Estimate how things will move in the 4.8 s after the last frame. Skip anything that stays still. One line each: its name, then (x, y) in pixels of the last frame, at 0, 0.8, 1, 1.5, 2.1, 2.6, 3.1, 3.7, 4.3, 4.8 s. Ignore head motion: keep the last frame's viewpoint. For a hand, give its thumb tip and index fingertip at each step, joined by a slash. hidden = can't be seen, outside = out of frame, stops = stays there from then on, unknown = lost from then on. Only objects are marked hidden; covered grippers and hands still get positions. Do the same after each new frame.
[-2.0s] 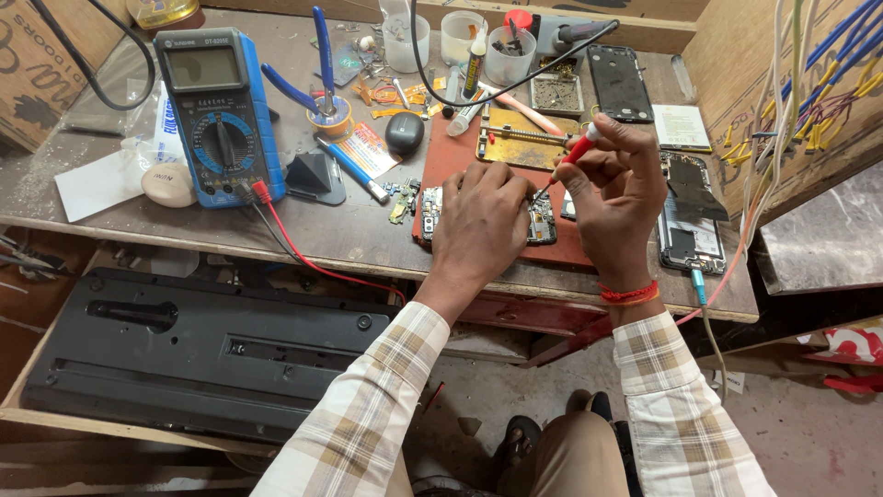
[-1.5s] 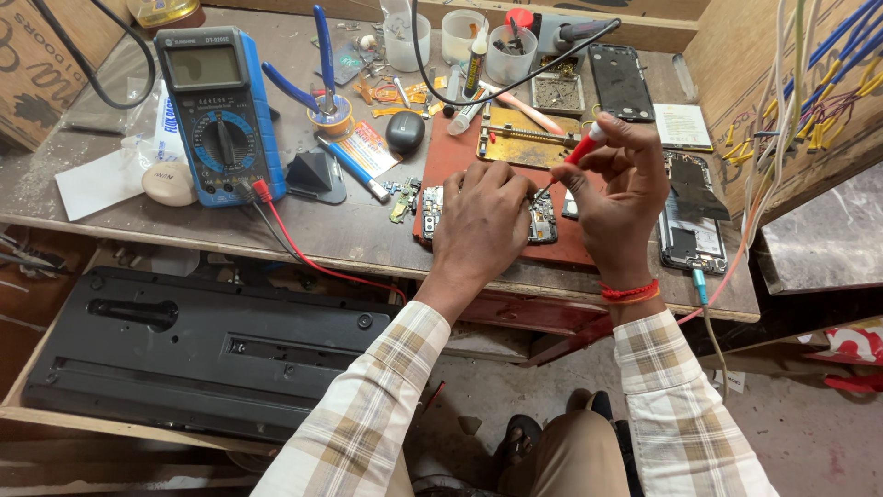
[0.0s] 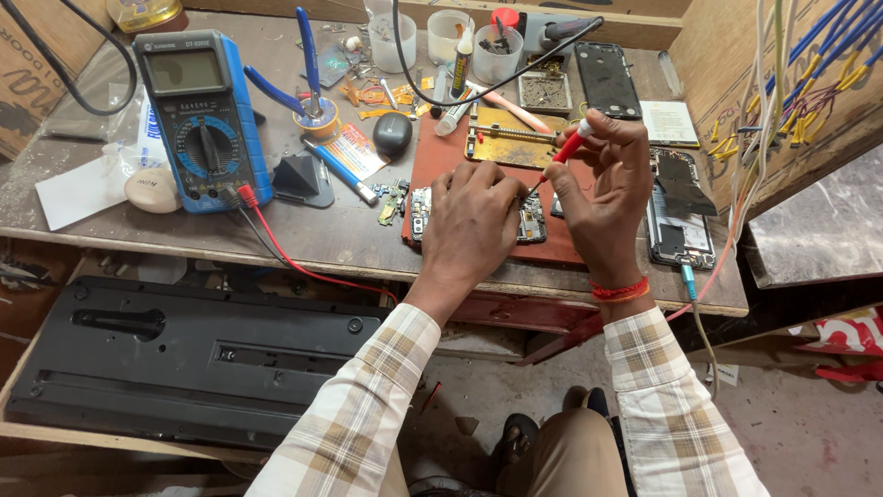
red precision screwdriver: (567, 149) (572, 155) (575, 155) (596, 148) (595, 148) (596, 148) (595, 149) (588, 148) (572, 155) (576, 154)
right hand: (545, 165)/(589, 125) (552, 163)/(592, 125) (554, 162)/(595, 124) (574, 151)/(622, 125) (573, 152)/(623, 122) (573, 152)/(623, 122) (574, 152)/(624, 120) (569, 153)/(614, 121) (554, 165)/(594, 128) (552, 164)/(599, 128)

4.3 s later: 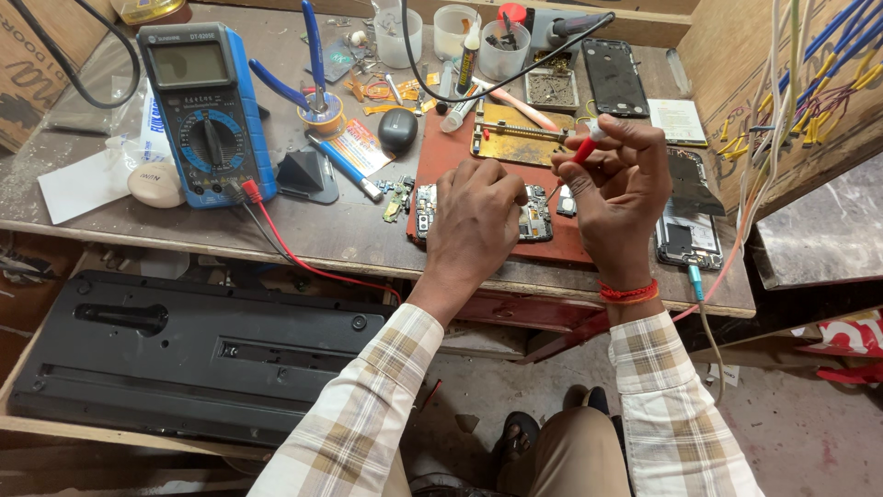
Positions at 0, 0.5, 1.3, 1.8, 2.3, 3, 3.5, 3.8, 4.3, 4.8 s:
right hand: (563, 162)/(604, 126) (560, 162)/(610, 125) (572, 154)/(618, 129) (575, 155)/(621, 122) (575, 155)/(615, 130) (568, 161)/(615, 123) (581, 155)/(617, 105) (579, 153)/(613, 102) (568, 153)/(619, 116) (575, 161)/(612, 122)

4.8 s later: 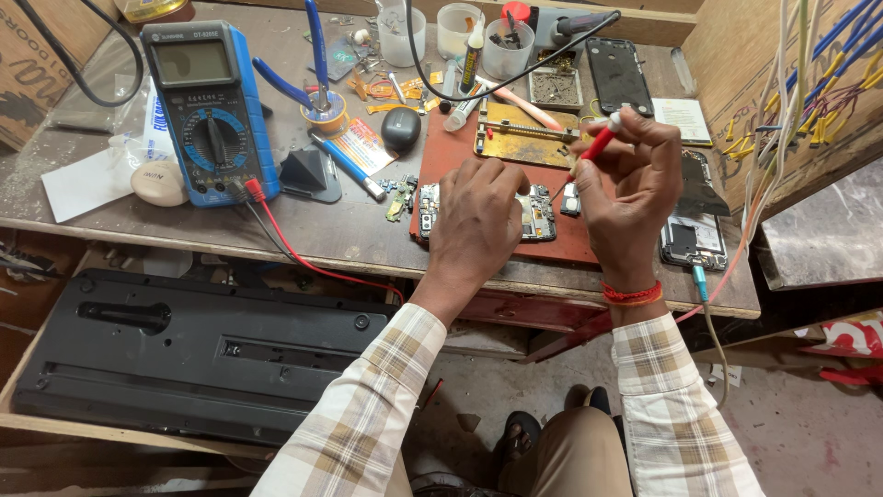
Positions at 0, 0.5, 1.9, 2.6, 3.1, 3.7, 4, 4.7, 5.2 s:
red precision screwdriver: (595, 146) (597, 148) (604, 144) (603, 144) (603, 144) (596, 145) (600, 145) (610, 144) (626, 142)
left hand: (513, 196)/(520, 189) (512, 196)/(519, 190) (513, 199)/(520, 190) (513, 197)/(520, 188) (512, 197)/(520, 189) (514, 198)/(519, 189) (514, 198)/(520, 189) (520, 201)/(523, 189) (541, 192)/(543, 193)
right hand: (580, 160)/(618, 122) (578, 157)/(622, 120) (583, 152)/(631, 121) (581, 151)/(631, 119) (581, 152)/(631, 121) (578, 156)/(623, 115) (582, 152)/(623, 111) (598, 152)/(639, 110) (614, 151)/(660, 115)

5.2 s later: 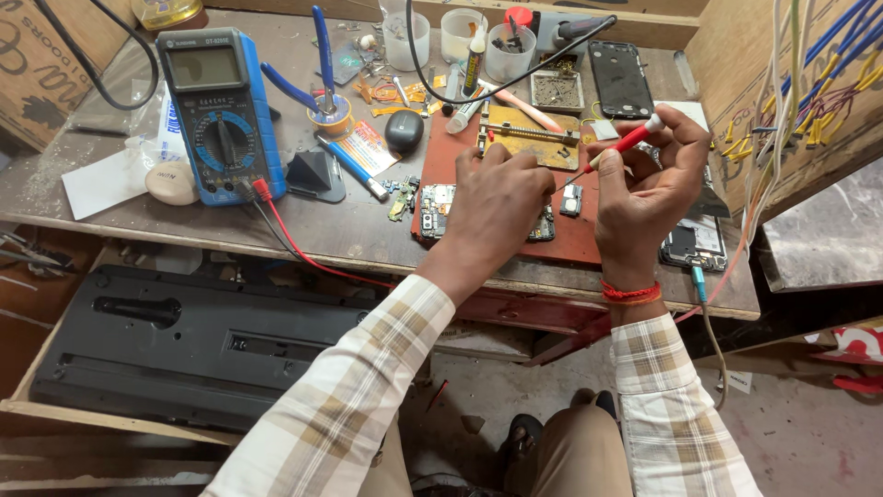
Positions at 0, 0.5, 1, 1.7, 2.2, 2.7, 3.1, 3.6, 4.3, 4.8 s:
red precision screwdriver: (622, 144) (629, 143) (637, 144) (629, 144) (607, 152) (603, 151) (600, 152) (580, 157) stops
left hand: (539, 193)/(541, 193) (544, 184)/(546, 190) (551, 185)/(549, 185) (512, 209)/(508, 206) (529, 225)/(509, 191) (529, 231)/(505, 204) (527, 230)/(505, 203) (527, 231)/(499, 208) stops
right hand: (610, 152)/(655, 117) (612, 152)/(661, 119) (618, 152)/(669, 120) (613, 152)/(661, 120) (593, 159)/(631, 129) (586, 161)/(626, 130) (587, 163)/(622, 132) (560, 168)/(593, 134) (556, 168)/(597, 130) (563, 170)/(595, 135)

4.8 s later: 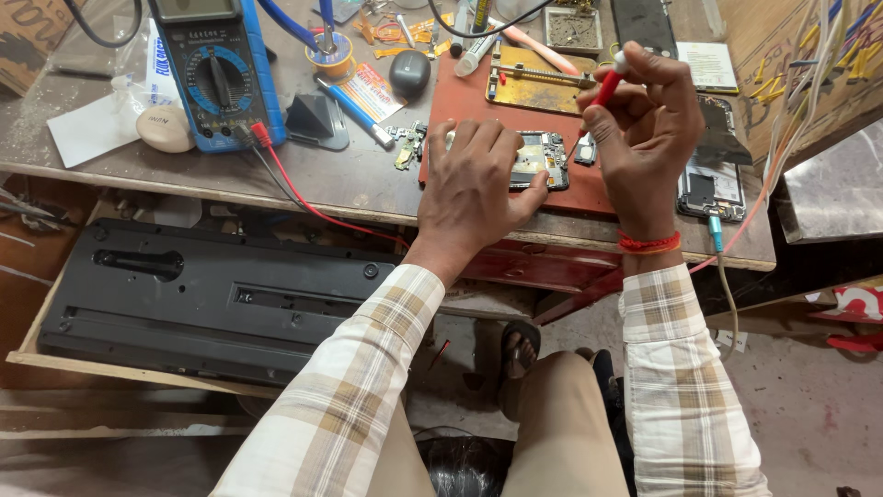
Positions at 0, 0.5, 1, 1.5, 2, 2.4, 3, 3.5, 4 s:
right hand: (583, 110)/(621, 69) (578, 105)/(629, 57) (592, 105)/(636, 62) (586, 107)/(637, 64) (587, 103)/(638, 65) (594, 105)/(641, 66) (590, 107)/(638, 70) stops

